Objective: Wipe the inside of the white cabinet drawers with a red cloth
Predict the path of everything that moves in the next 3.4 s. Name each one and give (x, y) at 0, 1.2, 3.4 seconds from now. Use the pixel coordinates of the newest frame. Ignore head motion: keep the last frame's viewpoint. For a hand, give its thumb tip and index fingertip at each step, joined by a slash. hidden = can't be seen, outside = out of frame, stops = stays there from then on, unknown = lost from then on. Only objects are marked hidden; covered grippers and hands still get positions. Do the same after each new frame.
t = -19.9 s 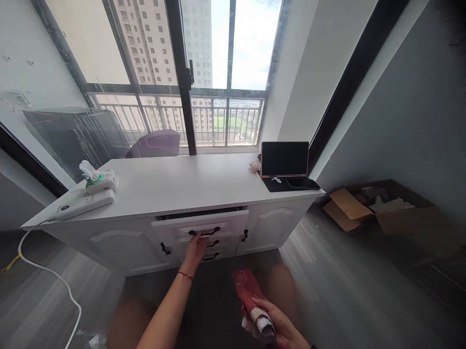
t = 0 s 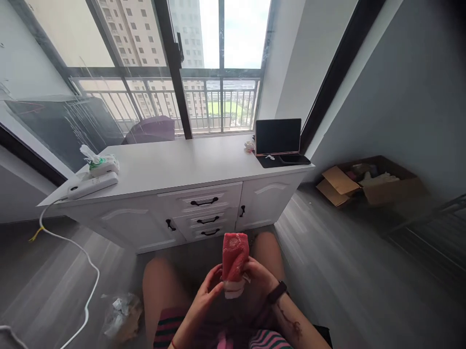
red cloth: (234, 262) (219, 266) (184, 289)
right hand: (238, 268)/(237, 264) (231, 246)/(227, 238) (228, 267)/(260, 255)

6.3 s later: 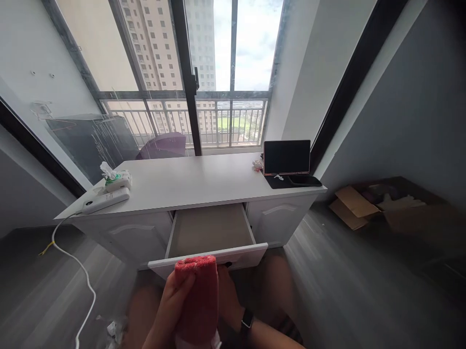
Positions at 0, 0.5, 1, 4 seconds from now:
red cloth: (197, 296) (223, 211) (232, 242) hidden
left hand: (195, 270)/(196, 267) (227, 214)/(223, 216) (232, 248)/(233, 243) unknown

